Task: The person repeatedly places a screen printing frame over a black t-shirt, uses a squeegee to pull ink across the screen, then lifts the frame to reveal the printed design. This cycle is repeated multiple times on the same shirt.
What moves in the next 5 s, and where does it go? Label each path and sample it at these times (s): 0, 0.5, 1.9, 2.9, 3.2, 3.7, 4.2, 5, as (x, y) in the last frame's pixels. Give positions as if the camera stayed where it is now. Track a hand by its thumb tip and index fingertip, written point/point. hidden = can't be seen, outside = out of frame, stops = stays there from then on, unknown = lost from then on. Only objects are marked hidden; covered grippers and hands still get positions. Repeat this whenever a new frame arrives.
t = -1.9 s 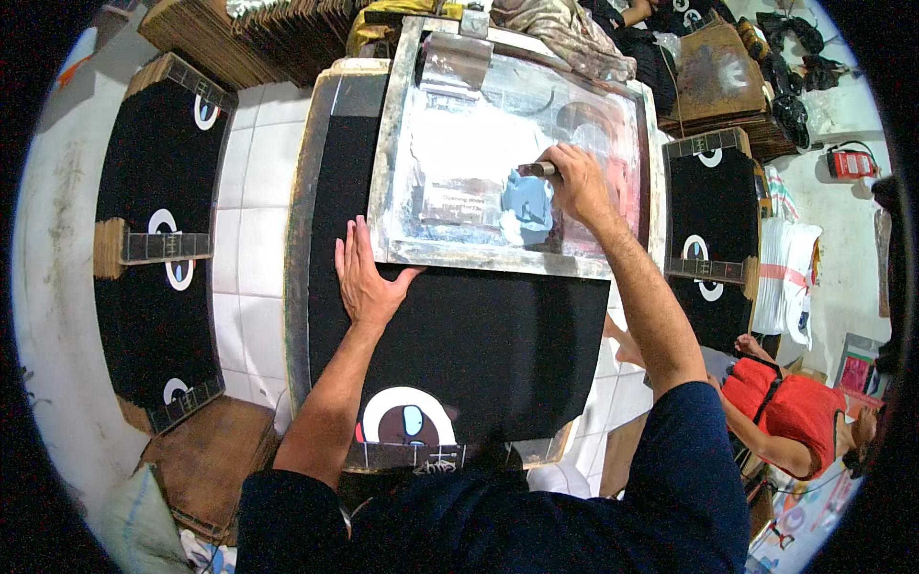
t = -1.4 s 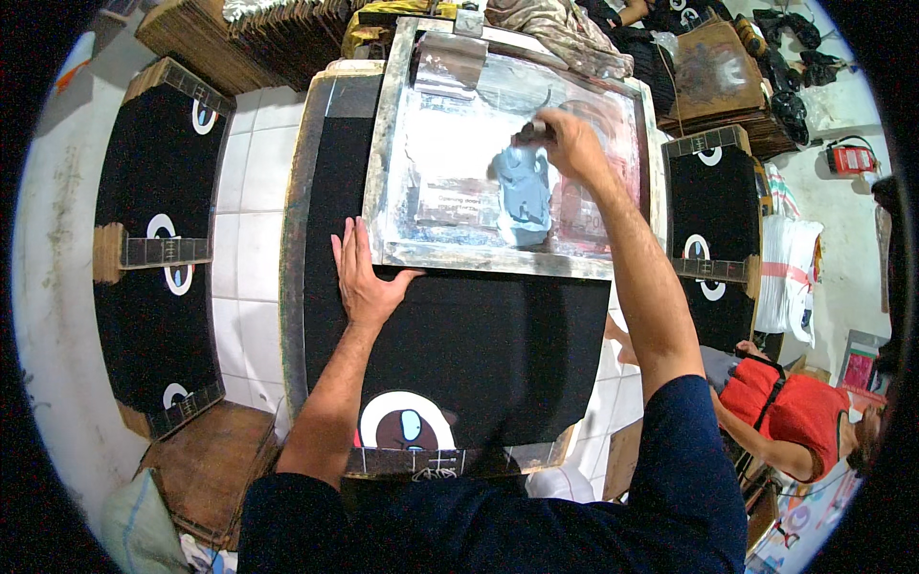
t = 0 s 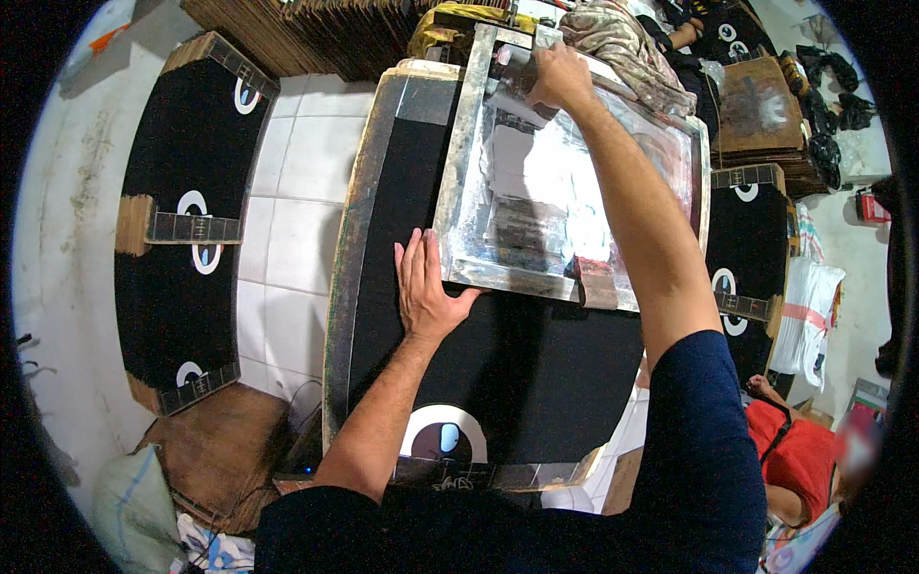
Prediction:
narrow brown squeegee: (596, 283) (596, 283) (596, 283) (596, 283) (596, 283) (601, 285) (605, 260) (600, 287)
wide gray-brown squeegee: (526, 86) (523, 144) (532, 143) (535, 141) (520, 71) (534, 77) stops
left hand: (476, 284)/(429, 229) (485, 284)/(434, 228) (484, 287)/(446, 238) (485, 292)/(445, 244) (483, 287)/(439, 239) (476, 284)/(436, 239) (472, 283)/(430, 239) (466, 281)/(423, 234)
right hand: (536, 97)/(539, 56) (541, 160)/(536, 140) (549, 157)/(542, 132) (544, 151)/(551, 129) (526, 84)/(533, 51) (588, 316)/(604, 261) (607, 263)/(605, 247) (592, 308)/(599, 275)

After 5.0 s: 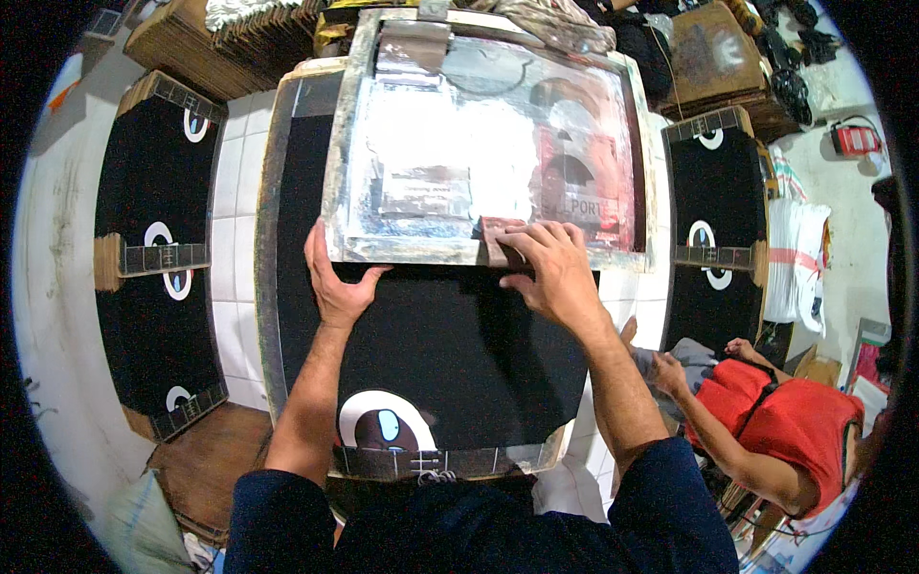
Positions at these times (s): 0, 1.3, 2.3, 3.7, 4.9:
screen printing frame: (485, 143) hidden (477, 148) (482, 152) (409, 166)
small bottle with purple cap: hidden hidden (671, 285) (636, 312) hidden
left hand: (383, 262)/(321, 221) (232, 263)/(203, 228) (330, 248)/(289, 221) (337, 246)/(296, 220) (276, 261)/(247, 229)
right hand: (515, 271)/(513, 232) (474, 271)/(476, 265) (661, 286)/(650, 265) (624, 322)/(619, 289) (496, 297)/(497, 282)

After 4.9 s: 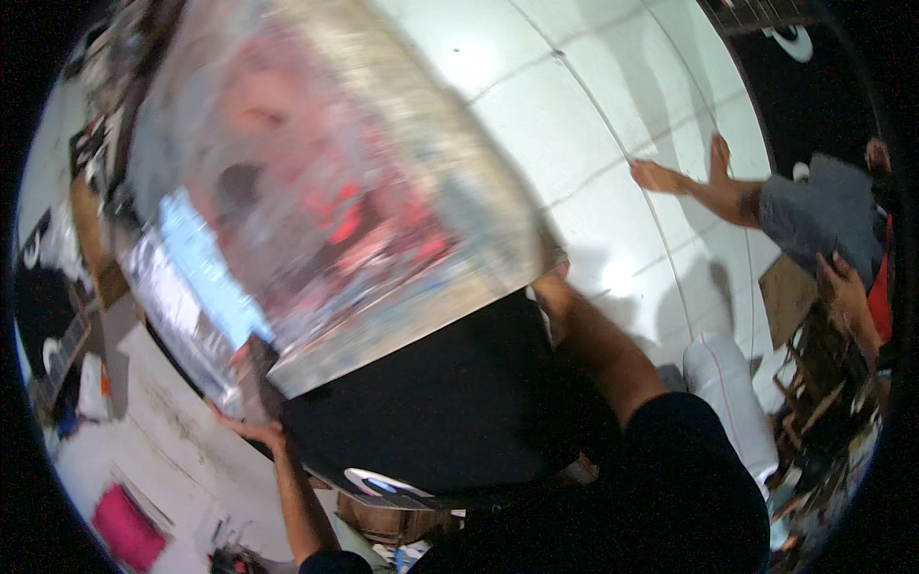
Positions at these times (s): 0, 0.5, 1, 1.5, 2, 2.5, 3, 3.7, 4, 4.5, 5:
screen printing frame: (294, 201) (263, 187) (144, 372) hidden hidden hidden hidden hidden hidden hidden hidden
narrow brown squeegee: (258, 376) (258, 376) (229, 398) hidden hidden hidden hidden hidden hidden hidden hidden
black t-shirt on a board: hidden hidden hidden hidden (346, 329) (352, 324) (345, 327) (213, 458) (251, 500) (303, 361) (331, 330)
left hand: (246, 398)/(213, 400) (260, 373)/(221, 376) (228, 397)/(183, 400) (248, 413)/(233, 406) (407, 424)/(411, 419) (413, 420)/(411, 411) (411, 424)/(401, 420) (214, 524)/(215, 522) outside (406, 464)/(375, 460) (339, 458)/(354, 462)
right hand: (501, 243)/(492, 224) (598, 238)/(621, 195) (230, 403)/(205, 398) unknown

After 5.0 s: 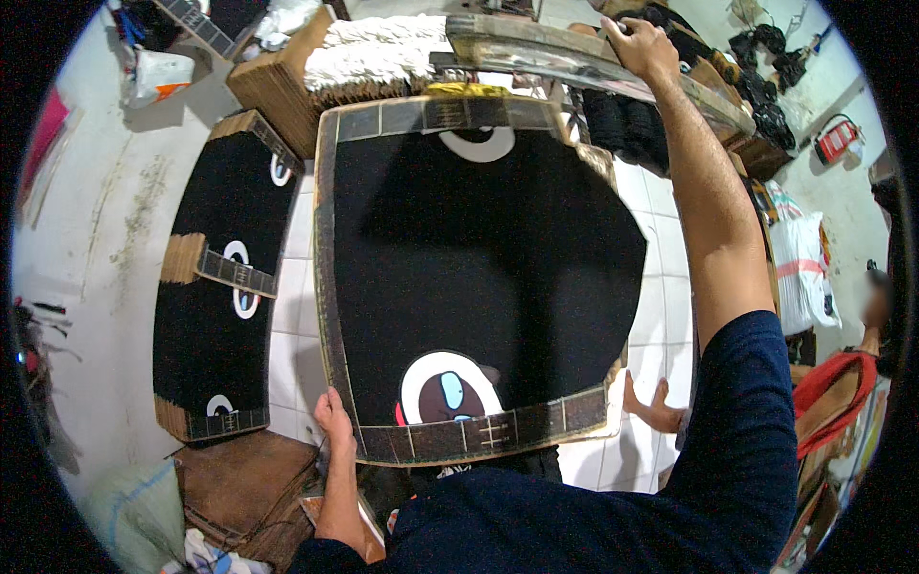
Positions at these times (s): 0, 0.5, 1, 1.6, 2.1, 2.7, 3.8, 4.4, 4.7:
screen printing frame: (596, 65) (589, 65) (588, 65) (594, 61) (591, 96) (549, 182) (536, 181) stops
narrow brown squeegee: (625, 27) hidden hidden hidden (615, 70) (553, 219) (542, 158) (545, 164) (551, 173)
black t-shirt on a board: (481, 280) (501, 310) (502, 309) (502, 296) stops
left hand: (333, 386)/(342, 402) (365, 396)/(361, 402) (387, 403)/(355, 394) (387, 393)/(349, 382) (428, 244)/(402, 225) (460, 252)/(420, 233) (474, 272)/(435, 231) stops
right hand: (602, 24)/(621, 23) (610, 22)/(628, 30) (607, 15)/(619, 26) (606, 1)/(622, 11) (596, 65)/(613, 68) (552, 228)/(553, 219) (550, 165)/(546, 157) (549, 168)/(550, 166) (554, 180)/(552, 173)

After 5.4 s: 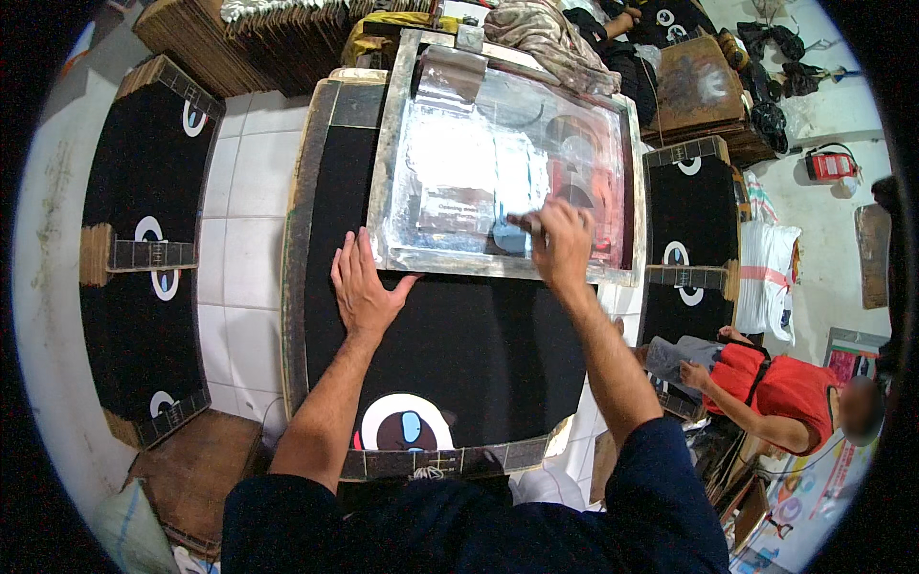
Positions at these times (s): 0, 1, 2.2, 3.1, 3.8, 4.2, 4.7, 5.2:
narrow brown squeegee: (526, 224) (520, 254) stops
wide gray-brown squeegee: (451, 76) (450, 92) (445, 113) (446, 148) (446, 105) (443, 141) (446, 131) (442, 176)
right hand: (530, 226)/(531, 216) (459, 109)/(462, 75) (467, 119)/(456, 104) (466, 157)/(462, 146) (468, 125)/(460, 106) (468, 151)/(460, 135) (473, 134)/(463, 119) (472, 188)/(459, 165)

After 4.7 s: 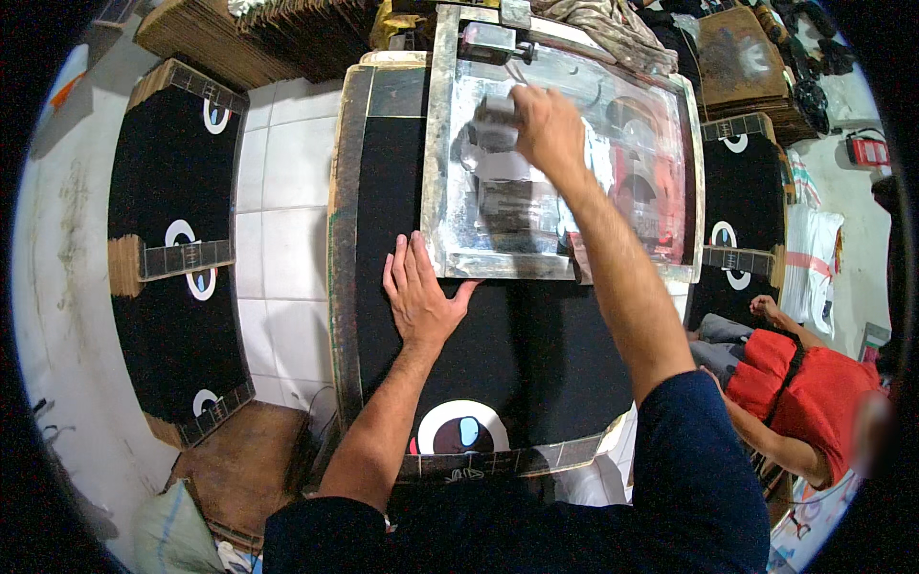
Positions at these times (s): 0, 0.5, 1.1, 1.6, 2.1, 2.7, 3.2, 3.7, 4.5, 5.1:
screen printing frame: (560, 155) (566, 158) (567, 157) (563, 157) (564, 157) (558, 153) (567, 157) (571, 159) (573, 155) (649, 143)
narrow brown squeegee: (580, 258) (580, 258) (580, 258) (580, 258) (580, 258) (580, 258) (580, 258) (600, 217) (588, 174) (707, 199)
wide gray-brown squeegee: (500, 118) (501, 171) (507, 106) (515, 154) (505, 85) (506, 68) (497, 50) stops
left hand: (471, 279)/(415, 233) (468, 273)/(415, 228) (475, 278)/(420, 237) (475, 277)/(423, 235) (476, 278)/(424, 238) (475, 277)/(424, 237) (473, 277)/(421, 237) (468, 277)/(418, 237) (463, 275)/(414, 237) (492, 203)/(401, 134)
right hand: (528, 120)/(517, 104) (532, 181)/(518, 157) (520, 124)/(518, 92) (538, 170)/(532, 146) (516, 100)/(516, 69) (521, 85)/(520, 55) (528, 56)/(538, 24) (608, 229)/(603, 205) (585, 183)/(580, 160) (675, 162)/(702, 153)

